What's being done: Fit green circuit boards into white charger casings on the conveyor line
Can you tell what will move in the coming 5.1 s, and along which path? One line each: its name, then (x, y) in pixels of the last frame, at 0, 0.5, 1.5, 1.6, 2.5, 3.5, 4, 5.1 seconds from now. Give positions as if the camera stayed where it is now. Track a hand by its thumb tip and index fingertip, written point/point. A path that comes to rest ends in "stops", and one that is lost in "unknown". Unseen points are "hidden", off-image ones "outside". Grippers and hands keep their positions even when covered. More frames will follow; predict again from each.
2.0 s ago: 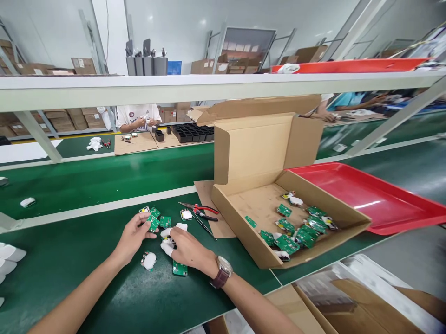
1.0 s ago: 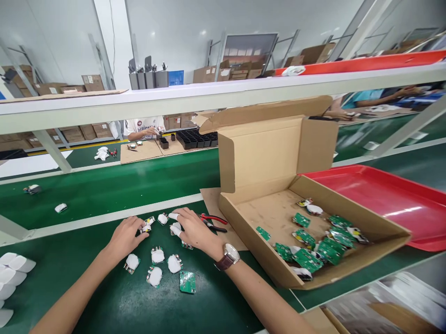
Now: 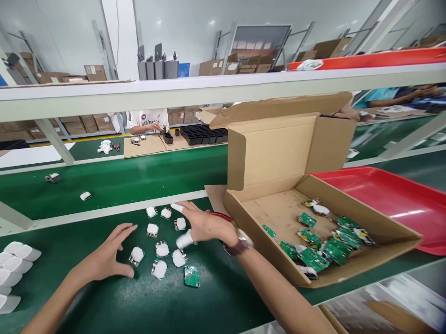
white charger casing: hidden hidden hidden outside (35, 279) (66, 267) (62, 269) (74, 251)
white-topped green circuit board: hidden hidden hidden hidden (111, 264) (107, 267) (107, 272) hidden
white-topped green circuit board: (137, 255) (149, 237) stops
white-topped green circuit board: (192, 276) (196, 271) (193, 262) stops
left hand: (132, 267)/(138, 226) (154, 245)/(155, 225) (58, 250)/(56, 232) (14, 258)/(8, 242) (80, 282)/(83, 280) (105, 279)/(104, 250) (107, 280)/(107, 251) (99, 252)/(99, 256)
right hand: (181, 241)/(173, 214) (201, 270)/(194, 267) (174, 219)/(164, 217) (162, 212)/(153, 208) (118, 264)/(107, 261) (121, 269)/(106, 264) (120, 272)/(106, 269) (151, 228)/(148, 223)

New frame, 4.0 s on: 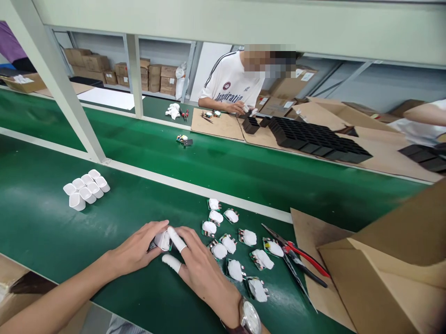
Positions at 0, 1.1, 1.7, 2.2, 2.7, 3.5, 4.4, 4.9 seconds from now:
white charger casing: (161, 241) (179, 230) (313, 202) stops
white charger casing: (103, 184) (103, 184) (103, 184) (134, 193) (165, 232) (162, 238) (174, 240) (185, 176)
white-topped green circuit board: (214, 204) (214, 204) (182, 221) (176, 229) (176, 235) (171, 240) (170, 238) hidden
left hand: (160, 245)/(169, 222) (164, 220)/(160, 221) (157, 176)/(158, 165) (135, 202)/(134, 202) (164, 239)/(170, 220) (170, 237)/(168, 227) (164, 242)/(170, 241) (174, 181)/(174, 184)
right hand: (179, 251)/(168, 240) (217, 222)/(213, 215) (192, 223)/(182, 219) (186, 244)/(179, 239) (183, 243)/(175, 231) (180, 248)/(173, 236) (179, 246)/(170, 233) (242, 224)/(237, 219)

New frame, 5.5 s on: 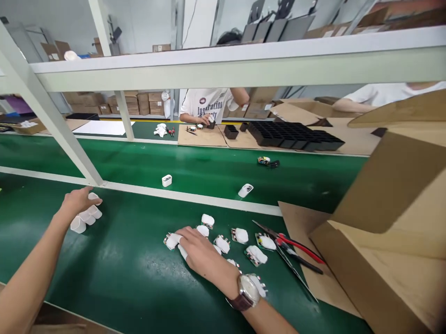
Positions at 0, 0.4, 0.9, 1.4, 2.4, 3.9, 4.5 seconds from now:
white charger casing: (94, 198) (153, 232) (157, 235) (161, 235) (243, 190) stops
white charger casing: (95, 212) (95, 212) (95, 212) (95, 212) (95, 212) (157, 235) (155, 243)
white-topped green circuit board: (208, 220) (208, 220) (208, 220) (208, 220) (213, 210) (173, 246) (166, 245)
left hand: (100, 197)/(92, 191) (156, 237)/(164, 222) (161, 246)/(165, 223) (162, 250)/(167, 230) (147, 185)/(146, 177) (158, 245)/(160, 222) (166, 248)/(161, 236)
right hand: (190, 246)/(177, 248) (182, 250)/(174, 248) (180, 246)/(170, 240) (175, 251)/(165, 241) (226, 216)/(218, 215) (177, 251)/(169, 238) (173, 253)/(168, 231)

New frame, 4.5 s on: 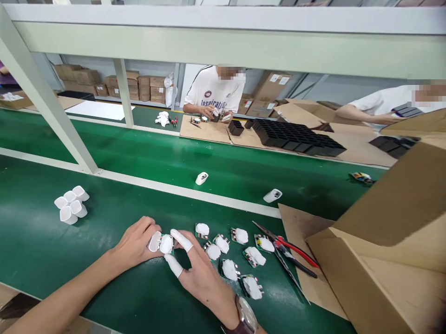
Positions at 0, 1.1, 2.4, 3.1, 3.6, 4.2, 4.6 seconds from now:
white charger casing: (155, 241) (163, 235) (256, 190) stops
white charger casing: (80, 193) (80, 193) (156, 235) (162, 244) (166, 243) (175, 199) (185, 175)
white-topped green circuit board: (202, 229) (204, 232) (183, 232) (174, 242) (169, 241) hidden hidden
white-topped green circuit board: (239, 236) (239, 236) (239, 236) (239, 236) (239, 236) (239, 234) (223, 235)
left hand: (164, 245)/(160, 233) (156, 245)/(158, 248) (155, 239)/(159, 223) (164, 246)/(173, 233) (161, 247)/(168, 240) (167, 201)/(165, 204) (138, 183)/(136, 171)
right hand: (174, 253)/(169, 230) (211, 232)/(207, 214) (192, 237)/(186, 224) (189, 254)/(179, 256) (180, 251)/(169, 237) (263, 255)/(246, 236) unknown

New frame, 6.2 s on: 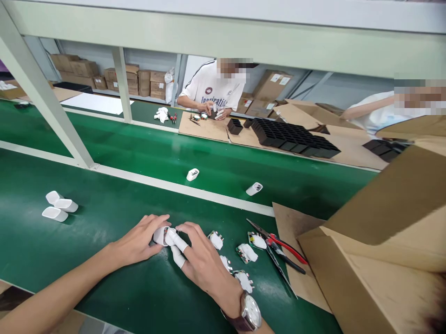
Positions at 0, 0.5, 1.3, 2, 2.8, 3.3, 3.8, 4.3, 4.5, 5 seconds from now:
white charger casing: (161, 236) (163, 236) (167, 162) (322, 206) stops
white charger casing: (53, 198) (53, 198) (53, 198) (53, 198) (160, 231) (160, 229) (161, 235) (163, 240) stops
white-topped green circuit board: (247, 252) (247, 252) (253, 243) (176, 229) (179, 232) (177, 234) (171, 236) (169, 240) (168, 243) hidden
left hand: (160, 242)/(171, 218) (161, 246)/(170, 225) (159, 167)/(155, 167) (48, 207)/(55, 197) (161, 245)/(167, 221) (162, 238)/(171, 222) (160, 245)/(168, 217) (163, 250)/(173, 222) (163, 254)/(172, 225) (160, 253)/(170, 221)
right hand: (182, 249)/(170, 243) (177, 246)/(166, 234) (261, 256)/(250, 245) (186, 236)/(174, 230) (185, 237)/(180, 226) (186, 241)/(179, 227) (185, 246)/(171, 233) (176, 249)/(168, 236) (172, 253)/(164, 243) (175, 252)/(165, 247)

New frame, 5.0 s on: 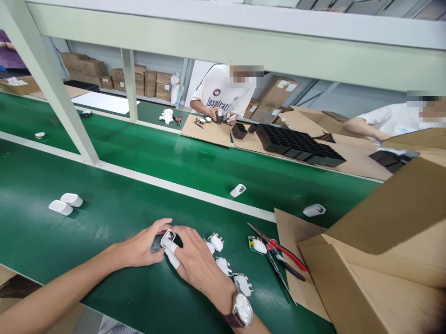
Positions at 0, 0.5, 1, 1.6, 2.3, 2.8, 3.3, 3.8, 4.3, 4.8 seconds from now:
white charger casing: (167, 238) (177, 243) (208, 200) (199, 175) stops
white charger casing: (71, 199) (71, 199) (71, 199) (71, 199) (158, 229) (155, 230) (160, 239) (164, 241) (167, 233) (168, 167)
white-topped green circuit board: (208, 247) (208, 247) (208, 247) (204, 225) (177, 236) (174, 237) (168, 241) (166, 242) hidden hidden
left hand: (161, 251)/(173, 219) (167, 249)/(172, 240) (178, 193)/(172, 195) (100, 165)/(93, 159) (155, 235)/(160, 230) (163, 240)/(165, 219) (171, 246)/(168, 230) (170, 248)/(171, 233) (166, 235)/(166, 239) (166, 173)/(165, 167)
right hand: (176, 250)/(166, 245) (197, 240)/(192, 223) (245, 259)/(220, 245) (217, 238)/(198, 223) (186, 248)/(175, 239) (184, 245)/(179, 232) (178, 251)/(171, 247) (171, 253)/(166, 242) (254, 241)/(245, 226) (246, 255)/(243, 252)

